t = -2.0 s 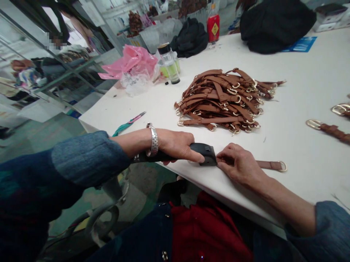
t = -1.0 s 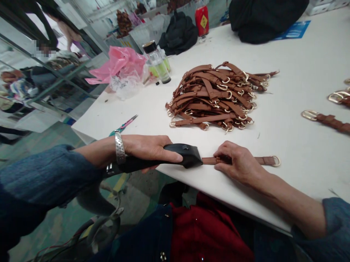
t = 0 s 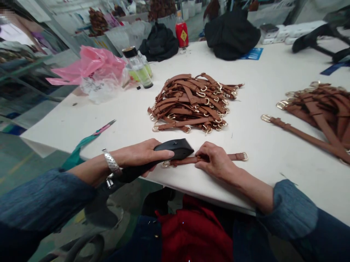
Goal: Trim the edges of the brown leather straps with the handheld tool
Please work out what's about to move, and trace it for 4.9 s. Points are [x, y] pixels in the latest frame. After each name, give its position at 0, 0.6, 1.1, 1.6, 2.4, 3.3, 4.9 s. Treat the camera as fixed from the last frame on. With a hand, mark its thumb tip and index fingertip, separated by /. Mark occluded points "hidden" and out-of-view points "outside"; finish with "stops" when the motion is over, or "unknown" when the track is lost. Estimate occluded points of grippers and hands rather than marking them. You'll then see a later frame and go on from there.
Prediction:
black handheld electric trimmer: [159, 155] [156, 162] [192, 158] [190, 162] [182, 159] [190, 174] hidden
brown leather strap with gold buckle: [206, 159] [185, 160] [193, 159] [192, 161] [188, 158] [191, 168] [187, 166]
left hand: [175, 154]/[162, 162] [169, 168]/[158, 169] [210, 165]/[190, 168] [208, 165]/[192, 168] [200, 160]/[186, 165] [210, 181]/[191, 186] unknown
right hand: [200, 163]/[198, 159] [226, 161]/[221, 157] [228, 162]/[222, 162] [229, 162]/[222, 161] [225, 160]/[221, 160] [227, 175]/[224, 175] [201, 174]/[201, 165]

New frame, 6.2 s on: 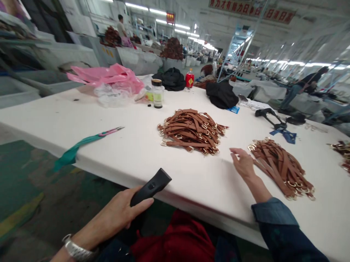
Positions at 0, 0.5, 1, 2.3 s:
black handheld electric trimmer: [143, 194] [134, 204] [138, 192] [171, 174]
brown leather strap with gold buckle: hidden [193, 144] [202, 179] [210, 184]
left hand: [153, 200]/[149, 202] [146, 206]/[142, 207] [148, 196]/[143, 197] [189, 178]/[171, 183]
right hand: [233, 152]/[234, 149] [193, 144]/[191, 143] [202, 177]/[197, 179] [194, 181]/[193, 180]

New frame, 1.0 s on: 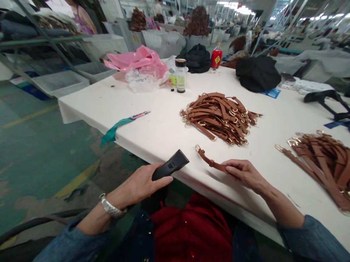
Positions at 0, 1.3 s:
black handheld electric trimmer: [162, 172] [193, 160]
brown leather strap with gold buckle: [225, 170] [234, 176]
left hand: [172, 177]/[167, 177] [212, 167]/[193, 168]
right hand: [225, 168]/[219, 169] [216, 170]/[214, 168]

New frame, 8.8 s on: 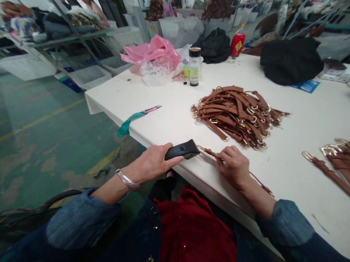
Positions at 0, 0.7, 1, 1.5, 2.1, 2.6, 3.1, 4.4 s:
black handheld electric trimmer: [171, 154] [172, 158] [172, 157] [172, 159] [176, 155] [179, 154] [180, 151] [173, 159]
brown leather strap with gold buckle: [235, 164] [233, 171] [233, 170] [232, 172] [234, 172] [234, 172] [232, 173] [234, 175]
left hand: [182, 157]/[173, 156] [186, 161]/[176, 161] [186, 161]/[176, 162] [187, 161]/[177, 161] [192, 159]/[181, 156] [194, 157]/[183, 154] [194, 153]/[184, 152] [189, 162]/[176, 160]
right hand: [217, 158]/[214, 159] [207, 162]/[207, 164] [207, 161]/[206, 163] [207, 158]/[207, 163] [205, 151]/[206, 154] [207, 149]/[207, 153] [209, 160]/[211, 155] [209, 161]/[208, 163]

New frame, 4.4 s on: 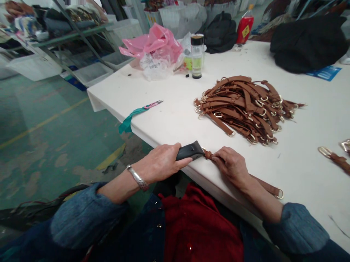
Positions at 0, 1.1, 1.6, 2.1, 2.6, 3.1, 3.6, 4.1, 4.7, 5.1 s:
black handheld electric trimmer: [175, 156] [189, 164] [197, 156] [195, 161] [183, 144] [189, 147] [170, 142] [207, 176] [217, 171] [227, 164]
brown leather strap with gold buckle: [241, 172] [238, 170] [239, 172] [239, 172] [238, 170] [241, 173] [219, 168] [217, 164] [215, 162] [217, 160]
left hand: [191, 159]/[179, 157] [204, 172]/[190, 164] [214, 162]/[201, 154] [208, 167]/[195, 159] [196, 148]/[183, 148] [201, 150]/[189, 149] [181, 145]/[170, 145] [223, 186]/[212, 176] [238, 184]/[223, 173] [245, 174]/[226, 168]
right hand: [213, 158]/[212, 159] [218, 154]/[216, 159] [224, 149]/[224, 155] [226, 150]/[223, 154] [228, 158]/[225, 152] [220, 161]/[218, 158] [208, 147]/[204, 144] [254, 188]/[249, 181] [253, 187]/[250, 183] [254, 186]/[251, 183]

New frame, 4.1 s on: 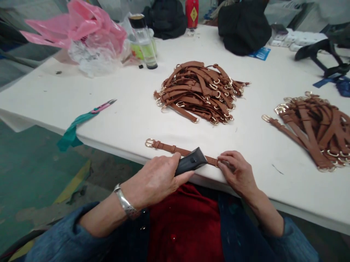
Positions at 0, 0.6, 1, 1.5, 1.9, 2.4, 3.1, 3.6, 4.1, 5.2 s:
black handheld electric trimmer: [176, 168] [185, 161] [194, 150] [193, 150] [173, 155] [178, 171] [179, 175] [184, 161] [179, 172] [179, 176]
brown leather strap with gold buckle: [187, 154] [185, 152] [186, 150] [186, 148] [185, 148] [181, 152] [181, 150] [185, 148] stops
left hand: [191, 173]/[182, 166] [203, 166]/[192, 161] [209, 155]/[195, 155] [210, 155]/[195, 154] [187, 158]/[178, 156] [194, 176]/[181, 174] [192, 179]/[182, 176] [199, 167]/[186, 166] [190, 176]/[180, 175] [193, 179]/[181, 177]
right hand: [221, 164]/[217, 159] [221, 164]/[218, 161] [221, 163]/[219, 161] [221, 163]/[218, 159] [215, 166]/[215, 164] [215, 172]/[211, 171] [215, 172]/[210, 172] [214, 173]/[210, 173] [213, 175]/[209, 174] [212, 175]/[210, 176]

